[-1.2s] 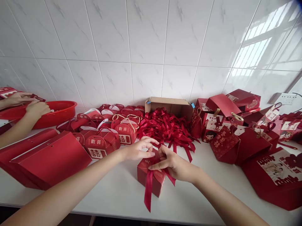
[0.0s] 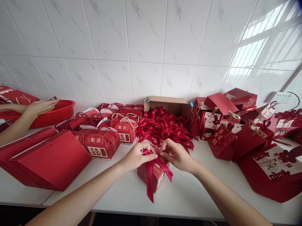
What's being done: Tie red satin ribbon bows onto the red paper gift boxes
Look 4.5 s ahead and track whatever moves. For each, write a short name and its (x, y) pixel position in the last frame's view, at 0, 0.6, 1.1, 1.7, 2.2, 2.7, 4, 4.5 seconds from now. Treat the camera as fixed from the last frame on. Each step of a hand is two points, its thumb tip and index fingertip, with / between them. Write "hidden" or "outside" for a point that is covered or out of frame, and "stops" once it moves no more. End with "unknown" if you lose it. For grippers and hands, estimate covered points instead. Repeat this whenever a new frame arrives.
small red printed gift box: (153, 173) (154, 171) (154, 171) (154, 167) (154, 167) (154, 168) (157, 169) (158, 168)
red satin ribbon bow: (154, 160) (154, 159) (153, 158) (151, 155) (151, 155) (151, 154) (155, 157) (155, 156)
right hand: (162, 154)/(163, 153) (165, 147)/(167, 147) (159, 151)/(166, 156) (159, 148)/(167, 155) (162, 146)/(170, 154) (162, 148)/(170, 156) (166, 144)/(171, 154) (166, 145)/(171, 153)

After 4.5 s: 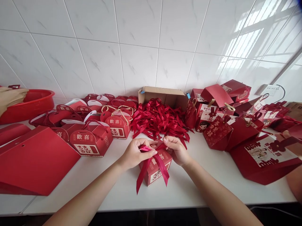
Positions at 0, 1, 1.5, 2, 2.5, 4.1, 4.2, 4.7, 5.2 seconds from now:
small red printed gift box: (155, 165) (154, 166) (152, 166) (152, 167) (152, 166) (301, 124) (300, 125) hidden hidden
plain red paper gift box: (35, 161) (35, 161) (35, 161) (35, 161) (35, 161) (35, 161) (35, 161) (35, 161) (32, 166)
left hand: (157, 152)/(144, 154) (144, 143)/(144, 151) (150, 141)/(149, 150) (147, 138)/(149, 146) (111, 161)/(114, 156) unknown
right hand: (163, 140)/(169, 148) (156, 148)/(156, 148) (152, 153)/(153, 154) (151, 154)/(152, 155) (153, 154)/(149, 151) (295, 112)/outside (294, 114)/(301, 123) (256, 99)/(262, 93) (188, 132)/(187, 124)

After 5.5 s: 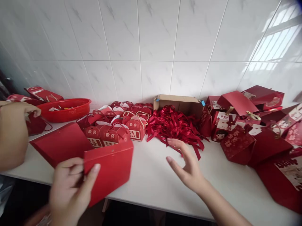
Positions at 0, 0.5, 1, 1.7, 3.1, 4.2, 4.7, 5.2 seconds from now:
plain red paper gift box: (109, 171) (158, 166) (156, 166) (155, 164) (156, 123) (156, 123) (156, 123) (153, 130)
red satin ribbon strip: hidden hidden hidden (168, 115) (176, 126) (185, 130) (186, 129) (166, 123)
left hand: (102, 164)/(85, 163) (151, 157)/(136, 142) (151, 154)/(150, 150) (148, 153)/(148, 154) (167, 120)/(173, 118) (174, 114)/(178, 119) (150, 122)/(140, 109) (150, 126)/(147, 125)
right hand: (169, 159)/(169, 144) (164, 156)/(168, 142) (162, 152)/(166, 155) (165, 116)/(167, 114) (181, 122)/(182, 124) (178, 118)/(180, 119) (179, 114)/(181, 113) (165, 123)/(165, 124)

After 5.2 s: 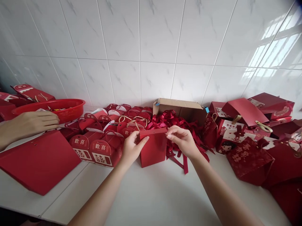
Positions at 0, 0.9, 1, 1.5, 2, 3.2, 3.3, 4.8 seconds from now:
plain red paper gift box: (153, 148) (149, 154) (149, 154) (150, 154) (154, 157) (174, 154) (177, 148) (190, 130)
red satin ribbon strip: (169, 136) (155, 139) (154, 140) (153, 139) (149, 143) (155, 124) (160, 124) (175, 133)
left hand: (148, 138)/(145, 135) (149, 139)/(148, 142) (149, 139)/(148, 142) (148, 141)/(150, 142) (158, 150)/(145, 141) (152, 120)/(146, 109) (160, 120)/(156, 103) (175, 130)/(184, 125)
right hand: (167, 136)/(167, 137) (157, 141)/(152, 144) (157, 141)/(152, 144) (156, 141)/(157, 137) (154, 143)/(159, 148) (167, 145)/(172, 146) (176, 144)/(180, 145) (185, 140)/(187, 143)

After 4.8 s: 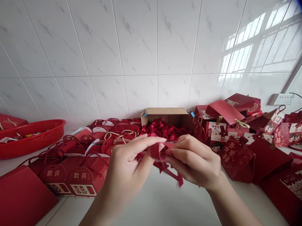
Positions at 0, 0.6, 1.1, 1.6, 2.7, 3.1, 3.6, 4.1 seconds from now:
plain red paper gift box: (163, 154) (166, 151) (172, 146) (166, 150) (165, 163) (168, 161) (162, 168) (160, 173)
red satin ribbon strip: (157, 151) (162, 159) (170, 180) (168, 167) (164, 136) (163, 133) (157, 141) (164, 144)
left hand: (157, 147)/(165, 141) (166, 155)/(173, 150) (165, 173)/(183, 168) (163, 165)/(174, 155) (165, 140)/(166, 141) (165, 138)/(165, 142) (160, 140)/(159, 140) (167, 143)/(166, 143)
right hand: (168, 156)/(170, 161) (170, 157)/(171, 161) (180, 163)/(178, 159) (178, 162)/(174, 159) (166, 148)/(164, 145) (165, 145)/(175, 150) (158, 148)/(163, 150) (160, 155)/(163, 153)

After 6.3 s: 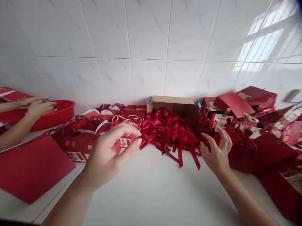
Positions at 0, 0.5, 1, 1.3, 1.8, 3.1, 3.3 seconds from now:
plain red paper gift box: (34, 167) (28, 174) (78, 202) (152, 172) (157, 160) (144, 148) (143, 143)
red satin ribbon strip: hidden hidden hidden hidden hidden (162, 115) (167, 111)
left hand: (136, 142)/(137, 139) (23, 153)/outside (92, 182)/(82, 174) (152, 156)/(141, 145) (156, 145)/(150, 139) (142, 141)/(142, 139) (138, 131)/(131, 122)
right hand: (203, 142)/(203, 135) (187, 153)/(183, 148) (186, 159)/(182, 157) (171, 165)/(173, 144) (170, 145)/(168, 137) (163, 115)/(162, 115) (168, 111)/(167, 110)

